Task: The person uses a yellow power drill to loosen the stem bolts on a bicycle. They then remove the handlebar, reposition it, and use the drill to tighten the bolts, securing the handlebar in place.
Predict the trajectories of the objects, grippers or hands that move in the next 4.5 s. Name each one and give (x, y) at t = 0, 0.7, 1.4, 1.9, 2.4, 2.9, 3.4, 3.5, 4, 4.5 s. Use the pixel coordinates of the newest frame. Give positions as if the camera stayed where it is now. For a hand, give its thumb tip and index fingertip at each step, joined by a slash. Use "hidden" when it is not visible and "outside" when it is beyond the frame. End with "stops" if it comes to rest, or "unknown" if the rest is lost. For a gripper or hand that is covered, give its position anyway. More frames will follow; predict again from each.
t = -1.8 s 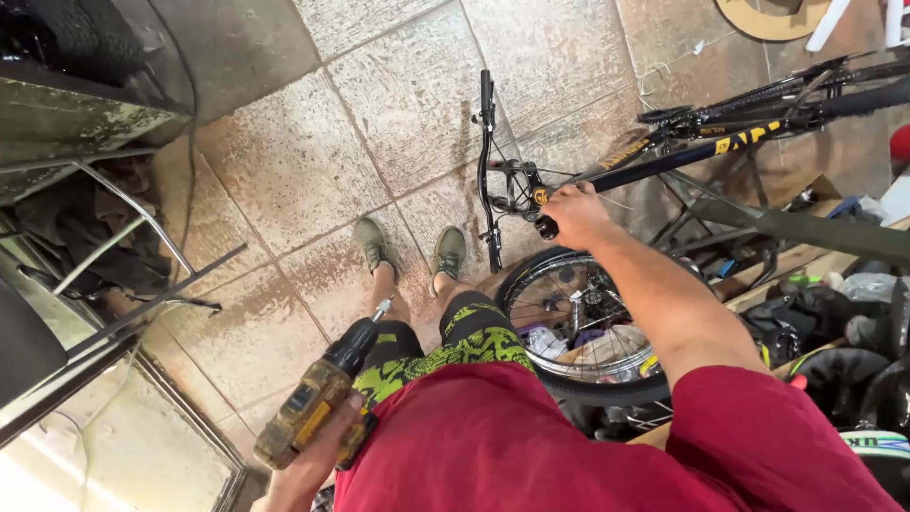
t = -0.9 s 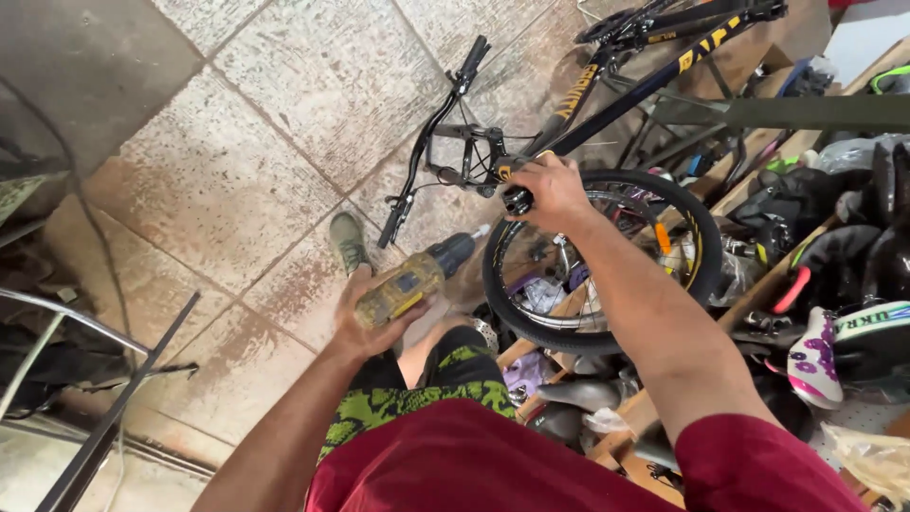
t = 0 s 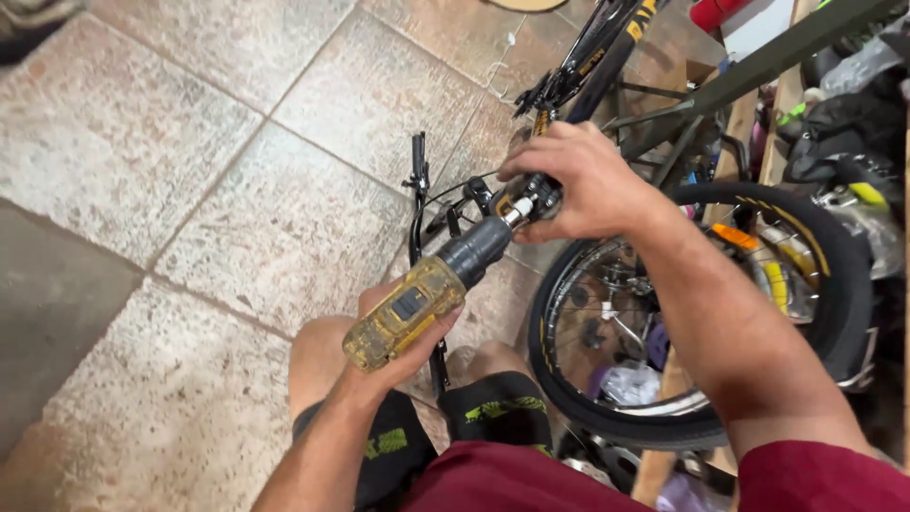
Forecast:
yellow cordless drill: (415, 303) (382, 317) (390, 326) (369, 322) (394, 315) (388, 316) (381, 318) (389, 320) (396, 314) (398, 316)
left hand: (450, 307)/(446, 306) (445, 310)/(414, 306) (441, 308)/(427, 319) (428, 299)/(409, 310) (445, 310)/(423, 290) (433, 317)/(428, 341) (428, 317)/(423, 327) (437, 316)/(424, 311) (444, 307)/(438, 330) (452, 314)/(435, 306)
right hand: (517, 243)/(505, 184) (508, 250)/(507, 177) (503, 248)/(509, 183) (502, 247)/(513, 189) (498, 251)/(504, 185) (500, 250)/(503, 182) (509, 260)/(493, 174) (536, 260)/(497, 174) (538, 218)/(511, 192) (524, 209)/(501, 198)

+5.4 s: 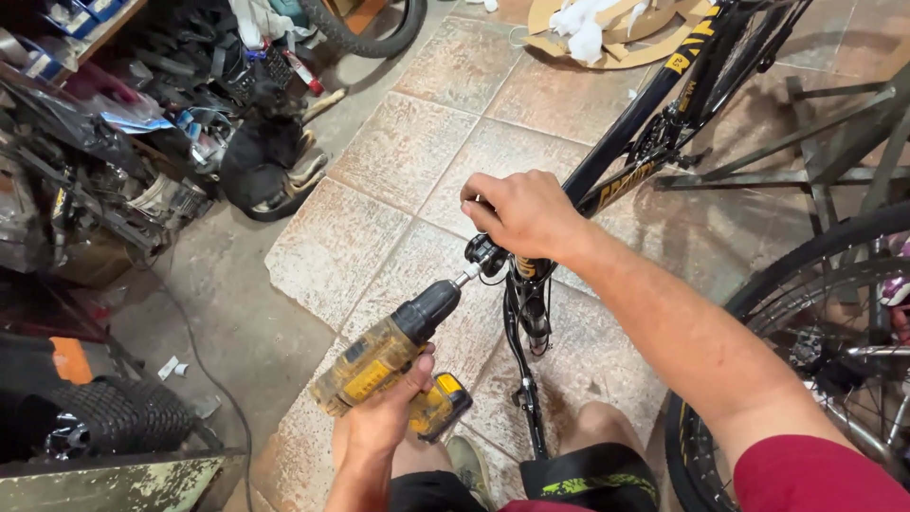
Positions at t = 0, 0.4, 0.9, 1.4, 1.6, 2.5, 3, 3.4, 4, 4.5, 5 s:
yellow cordless drill: (381, 358) (378, 353) (383, 371) (381, 369) (375, 371) (380, 366) (377, 369) (376, 376) (376, 402) (401, 373) (410, 368)
small stem bolts: hidden hidden hidden (510, 309) (505, 309) (482, 307) (472, 310) hidden hidden hidden hidden
left hand: (426, 361)/(423, 350) (424, 359)/(425, 315) (426, 366)/(440, 390) (426, 361)/(436, 383) (420, 365)/(436, 384) (422, 362)/(437, 361) (426, 365)/(420, 370) (426, 368)/(423, 381) (417, 401)/(431, 397) (447, 355)/(461, 365) (450, 362)/(453, 352)
right hand: (468, 207)/(474, 202) (465, 207)/(473, 204) (486, 178)/(477, 182) (516, 279)/(491, 294) (495, 273)/(465, 291) (508, 264)/(467, 283) (514, 257)/(455, 273) (502, 263)/(453, 264) (525, 292)/(511, 296) (532, 283)/(522, 289) (537, 275)/(527, 278)

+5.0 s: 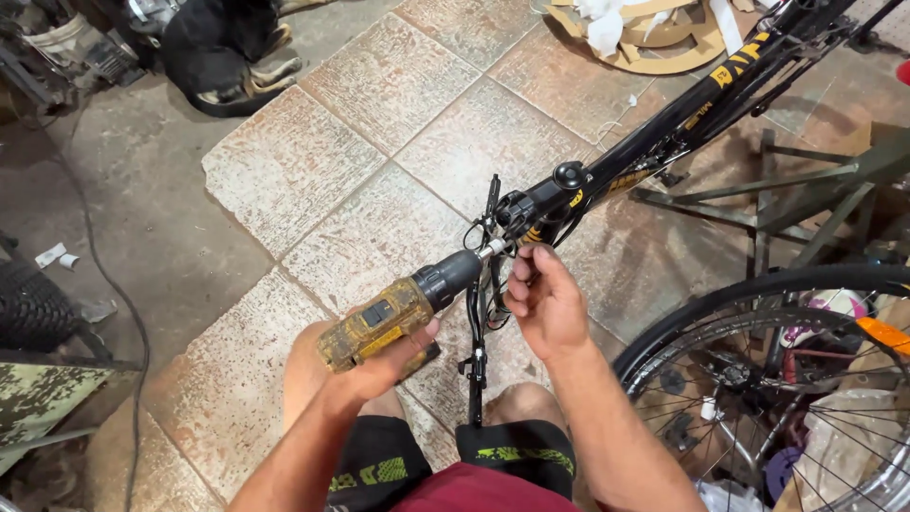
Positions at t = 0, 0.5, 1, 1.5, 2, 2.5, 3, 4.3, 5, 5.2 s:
yellow cordless drill: (387, 319) (380, 325) (377, 333) (379, 321) (376, 318) (375, 325) (374, 328) (372, 300) stops
left hand: (435, 321)/(433, 312) (430, 326)/(421, 328) (424, 338)/(419, 323) (426, 325)/(413, 313) (424, 328)/(418, 305) (429, 329)/(424, 302) (421, 331)/(419, 331) (421, 303)/(421, 335) (421, 319)/(414, 362) (414, 320)/(411, 359)
right hand: (539, 252)/(527, 253) (512, 254)/(502, 254) (515, 245)/(492, 239) (517, 246)/(491, 230) (516, 246)/(493, 233) (514, 249)/(493, 237) (507, 247)/(491, 242) (521, 126)/(533, 131) (517, 151)/(526, 151) (514, 149)/(523, 150)

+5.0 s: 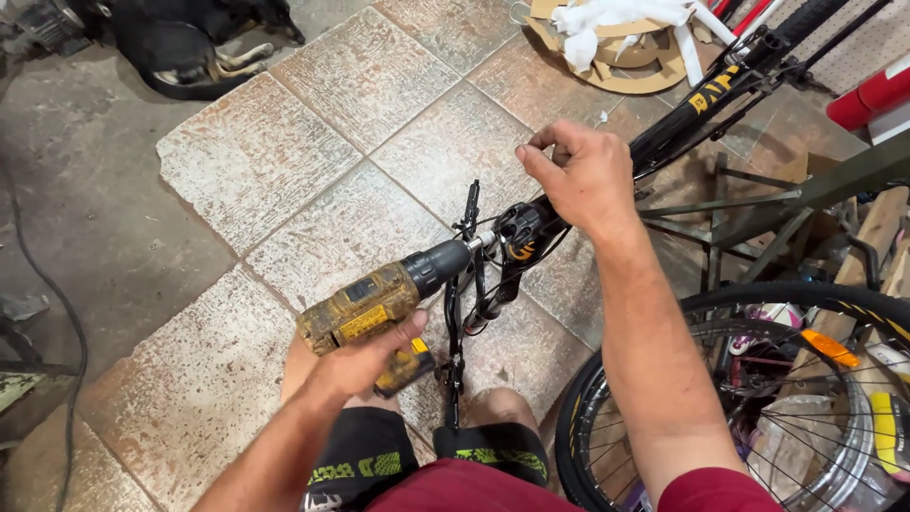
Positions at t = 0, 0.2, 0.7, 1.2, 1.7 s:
yellow cordless drill: (370, 306) (370, 309) (365, 317) (365, 312) (354, 315)
left hand: (425, 324)/(406, 367) (418, 325)/(406, 364) (433, 314)/(420, 350) (416, 326)/(403, 368) (406, 322)/(407, 358)
right hand: (525, 159)/(533, 159) (523, 157)/(531, 159) (558, 256)/(544, 278) (498, 240)/(482, 226) (490, 235)/(475, 232)

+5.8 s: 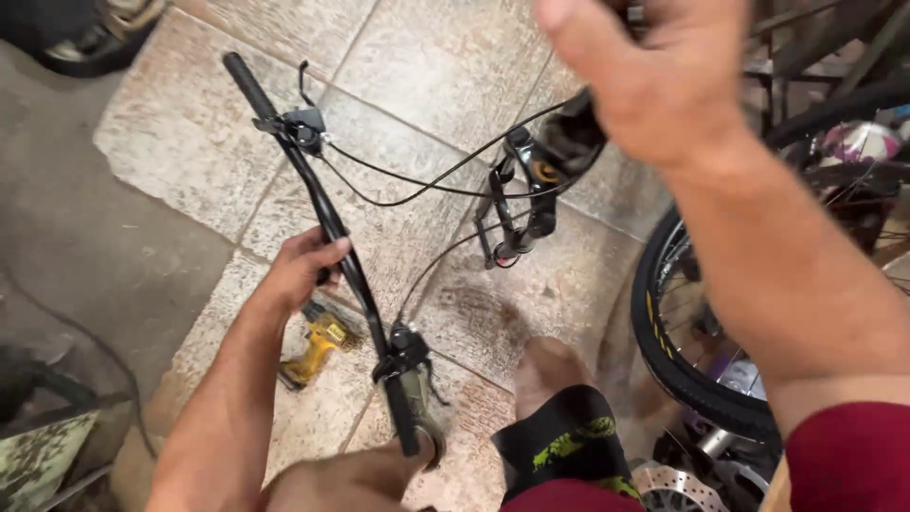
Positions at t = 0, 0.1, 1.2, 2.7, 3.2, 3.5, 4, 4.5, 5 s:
black handlebar with brake levers: (341, 249) (316, 269) (316, 221) (534, 166) (576, 179) (578, 187) (577, 179) (563, 170) (560, 157)
black stem faceplate: (326, 274) (300, 280) (296, 255) (483, 207) (343, 287) (373, 357) (476, 137) (513, 167) (548, 161)
left hand: (346, 245)/(343, 246) (318, 239)/(304, 252) (313, 156)/(301, 187) (541, 94)/(495, 144) (351, 182)/(359, 198) (417, 381)/(377, 321) (481, 144)/(497, 101) (516, 176)/(495, 161) (553, 204)/(541, 169)

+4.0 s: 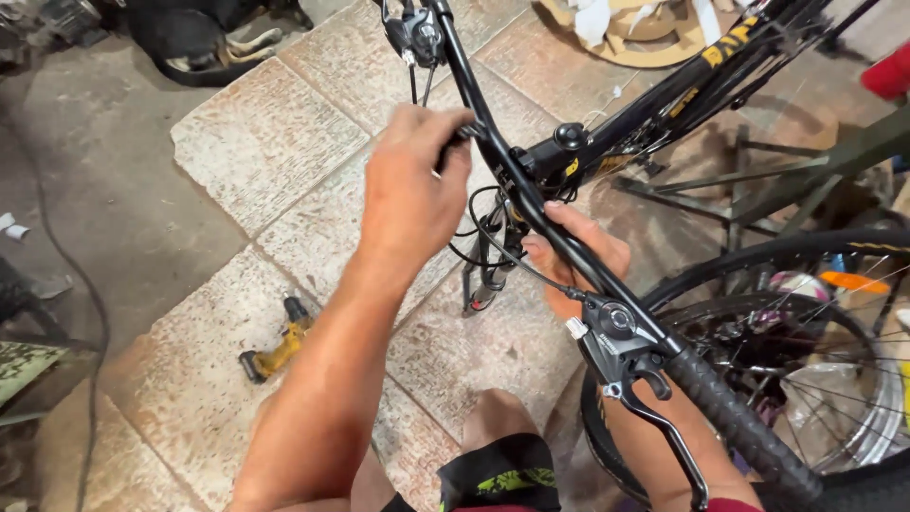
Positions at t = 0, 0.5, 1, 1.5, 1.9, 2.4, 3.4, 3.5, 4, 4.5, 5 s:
black stem faceplate: (458, 138) (481, 174) (502, 171) stops
left hand: (460, 143)/(474, 119) (483, 183)/(469, 165) (501, 201)/(497, 174) (503, 195)/(477, 144) (506, 194)/(488, 155) (507, 195)/(492, 160) (491, 187)/(493, 162) (483, 185)/(487, 156) (492, 250)/(480, 256) (476, 241)/(464, 234) (467, 181)/(479, 162)
right hand: (523, 226)/(545, 203) (527, 231)/(551, 208) (538, 225)/(560, 206) (537, 226)/(561, 206) (519, 213)/(545, 186) (534, 177)/(497, 233) (531, 165)/(478, 178) (529, 158)/(478, 170) (537, 161)/(489, 171) (538, 161)/(493, 166) (527, 168)/(490, 174)

